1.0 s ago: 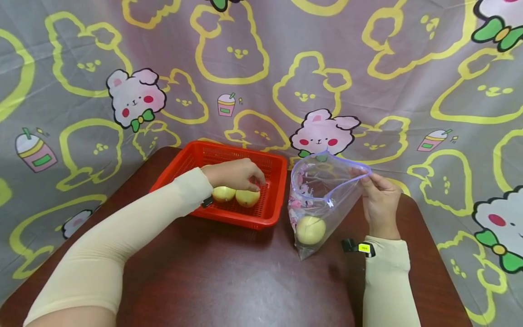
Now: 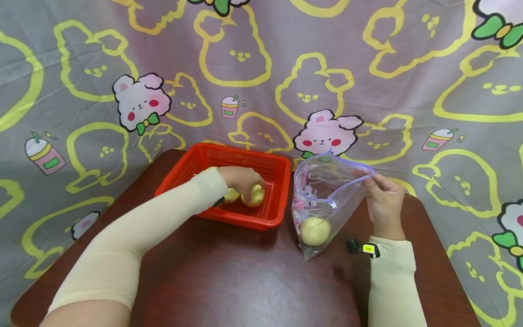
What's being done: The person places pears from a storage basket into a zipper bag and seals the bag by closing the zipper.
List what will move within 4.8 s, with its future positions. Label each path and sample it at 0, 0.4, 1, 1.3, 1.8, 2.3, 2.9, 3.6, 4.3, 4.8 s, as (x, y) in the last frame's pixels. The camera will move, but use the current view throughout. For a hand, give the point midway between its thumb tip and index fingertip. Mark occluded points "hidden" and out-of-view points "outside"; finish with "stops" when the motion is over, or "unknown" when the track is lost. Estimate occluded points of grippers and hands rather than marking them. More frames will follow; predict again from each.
yellow pear: (253, 195) (255, 194) (253, 199) (254, 197) (259, 190) (262, 187) (260, 179) (263, 170) (279, 160) (295, 152)
left hand: (258, 197) (262, 198) (262, 202) (264, 198) (266, 192) (267, 189) (266, 181) (267, 171) (284, 159) (298, 152)

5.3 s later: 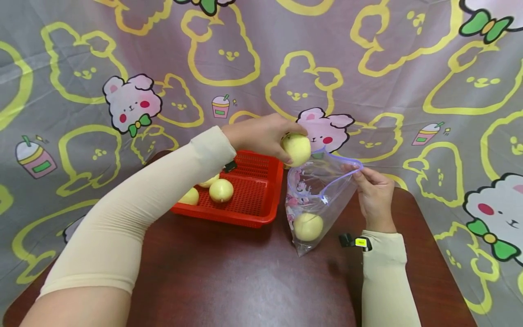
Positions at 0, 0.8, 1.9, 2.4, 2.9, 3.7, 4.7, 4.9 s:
yellow pear: (296, 150) (311, 158) (312, 182) (308, 187) (306, 195) (305, 204) (305, 210) (305, 209)
left hand: (299, 151) (314, 161) (314, 185) (307, 189) (311, 194) (307, 197) stops
right hand: (355, 167) (355, 168) (352, 168) (349, 169) (346, 169) (345, 169) stops

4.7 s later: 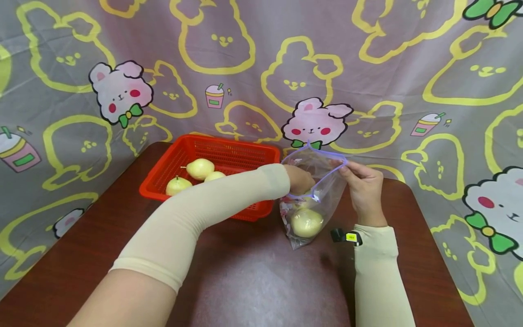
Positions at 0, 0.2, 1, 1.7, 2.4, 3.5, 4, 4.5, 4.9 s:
left hand: (304, 192) (304, 192) (308, 197) (305, 189) (305, 189) (291, 177) (277, 175) (260, 177) (252, 181)

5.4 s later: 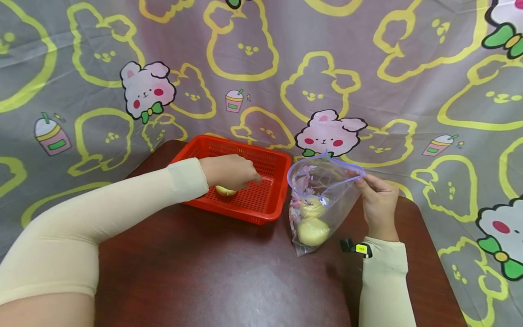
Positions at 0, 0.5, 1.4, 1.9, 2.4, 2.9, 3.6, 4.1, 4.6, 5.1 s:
yellow pear: (226, 186) (226, 186) (228, 186) (227, 184) (229, 184) (233, 182) (234, 178) stops
left hand: (252, 189) (238, 189) (234, 190) (231, 188) (234, 186) (238, 186) (239, 183) (242, 182) stops

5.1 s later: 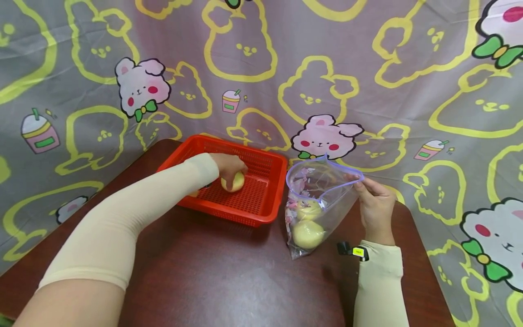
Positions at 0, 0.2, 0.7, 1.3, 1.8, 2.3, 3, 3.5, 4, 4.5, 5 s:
yellow pear: (233, 181) (234, 181) (236, 181) (237, 179) (241, 175) (244, 172) (254, 170) (261, 167) (269, 160) (284, 160) (303, 166)
left hand: (240, 182) (240, 182) (242, 182) (243, 180) (246, 178) (247, 177) (257, 175) (263, 170) (271, 164) (285, 165) (302, 171)

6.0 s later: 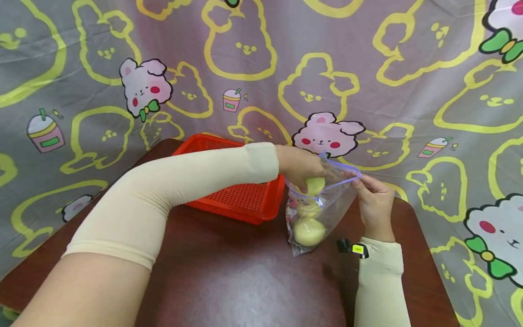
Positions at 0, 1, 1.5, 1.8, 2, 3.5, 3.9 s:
yellow pear: (311, 183) (317, 184) (321, 185) (324, 208) stops
left hand: (314, 188) (321, 187) (322, 183) (332, 174) (336, 178) (300, 185) (302, 187)

